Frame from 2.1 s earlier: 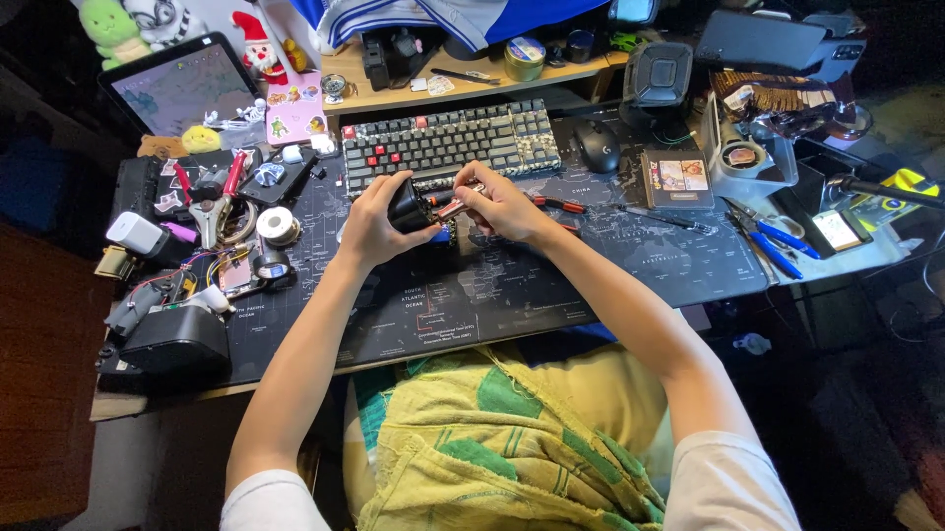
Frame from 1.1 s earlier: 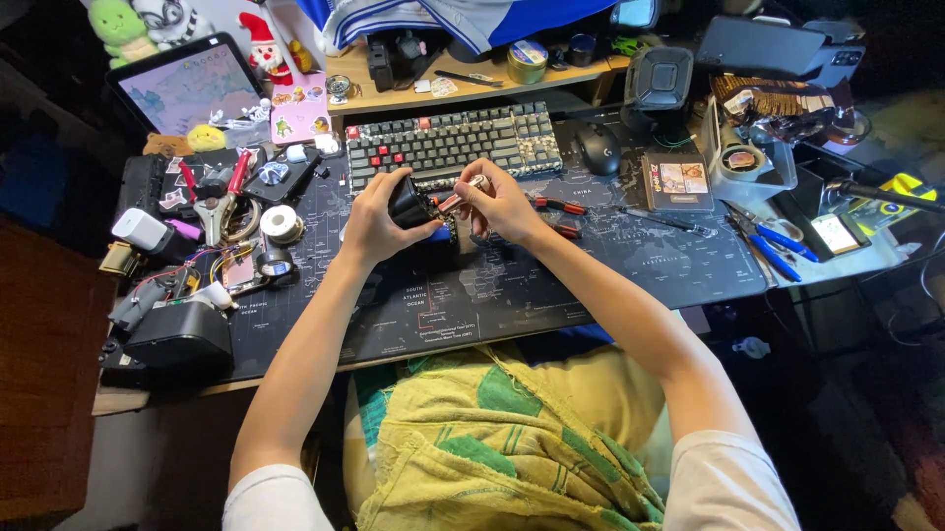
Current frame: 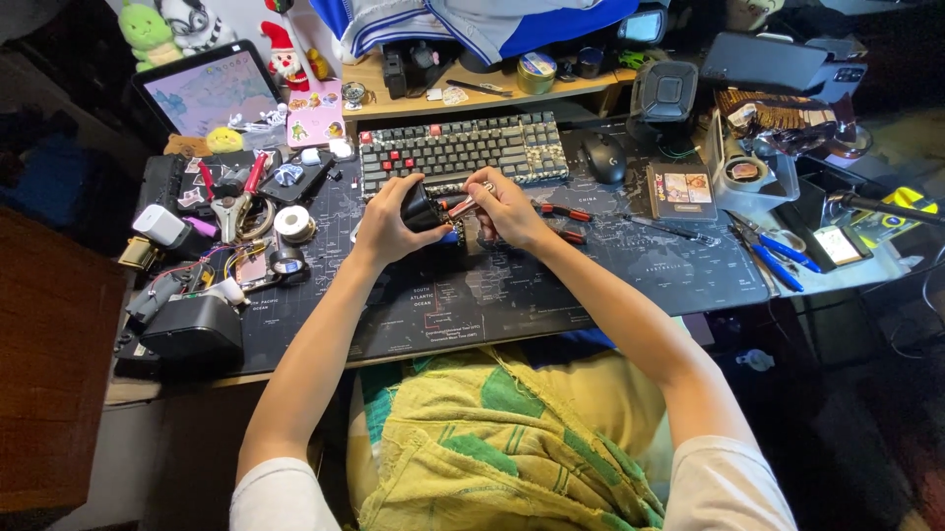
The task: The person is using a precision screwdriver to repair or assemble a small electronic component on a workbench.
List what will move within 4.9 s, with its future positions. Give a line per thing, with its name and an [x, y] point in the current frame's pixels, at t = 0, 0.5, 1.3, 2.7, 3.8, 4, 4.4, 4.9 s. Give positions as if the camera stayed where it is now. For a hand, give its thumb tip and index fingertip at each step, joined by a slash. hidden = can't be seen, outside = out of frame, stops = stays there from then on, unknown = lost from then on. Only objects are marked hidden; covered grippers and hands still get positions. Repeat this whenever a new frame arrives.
left hand: [449, 228]/[423, 176] [450, 228]/[424, 175] [436, 239]/[427, 171] [429, 234]/[420, 158] [416, 194]/[401, 149] [415, 193]/[403, 151] [408, 190]/[400, 155] [468, 214]/[468, 200]
right hand: [473, 185]/[465, 188] [473, 186]/[466, 188] [459, 205]/[458, 201] [560, 124]/[556, 112] [808, 135]/[832, 112] [817, 134]/[822, 130] [831, 122]/[830, 124] [664, 178]/[652, 177]

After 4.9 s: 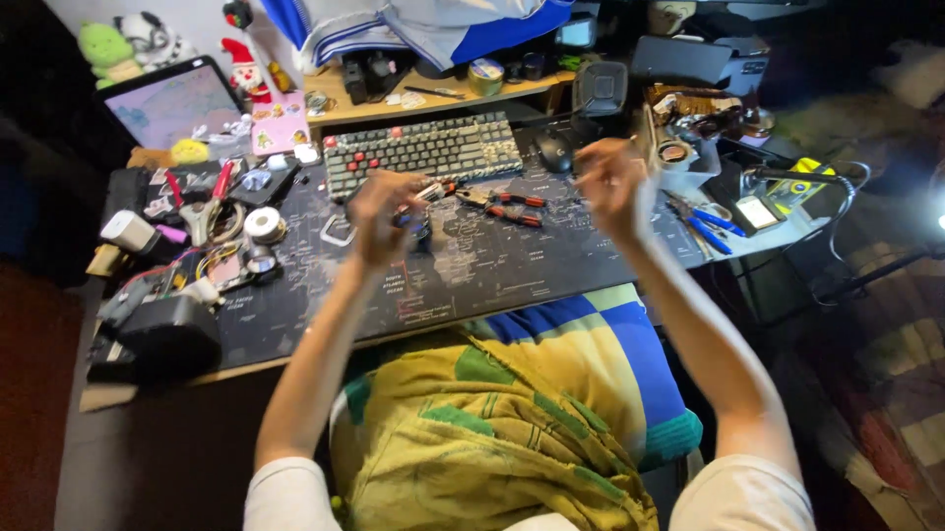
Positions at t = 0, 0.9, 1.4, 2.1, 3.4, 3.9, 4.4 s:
left hand: [428, 199]/[426, 185] [418, 305]/[424, 304] [421, 302]/[429, 299] [408, 302]/[406, 291] unknown
right hand: [598, 155]/[587, 155] [434, 304]/[435, 305] [415, 347]/[420, 344] [410, 302]/[415, 296] [510, 266]/[499, 266] [524, 234]/[515, 242] [551, 202]/[546, 216]

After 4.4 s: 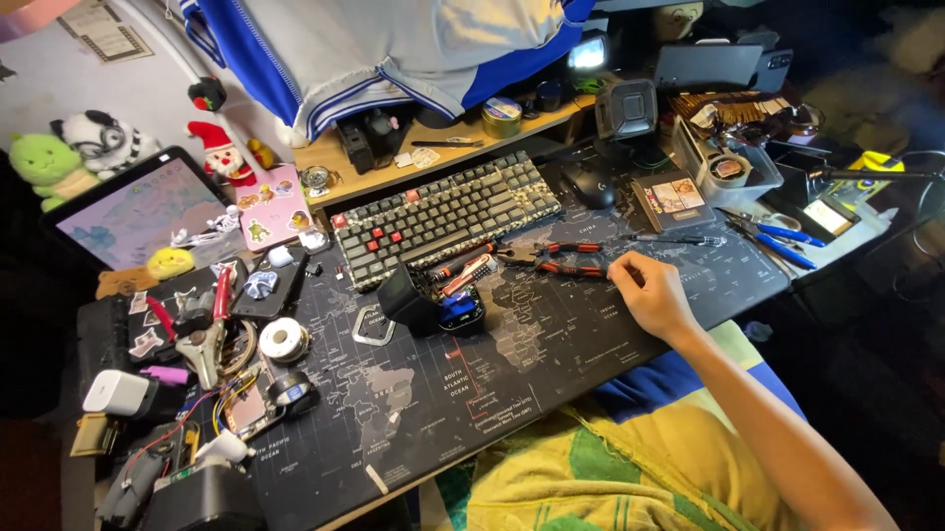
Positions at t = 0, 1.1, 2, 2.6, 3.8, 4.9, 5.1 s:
opened black electronic device with blue battery: [424, 301] [424, 301] [426, 288] [443, 292] stops
left hand: [318, 524]/[306, 481] outside [443, 297]/[411, 251] [459, 300]/[434, 253] [466, 306]/[435, 268] stops
right hand: [616, 261]/[612, 278] [485, 279]/[486, 243] [460, 241]/[459, 247] [476, 243]/[465, 245] [469, 258]/[464, 264] [470, 264]/[466, 252] [471, 265]/[465, 255]

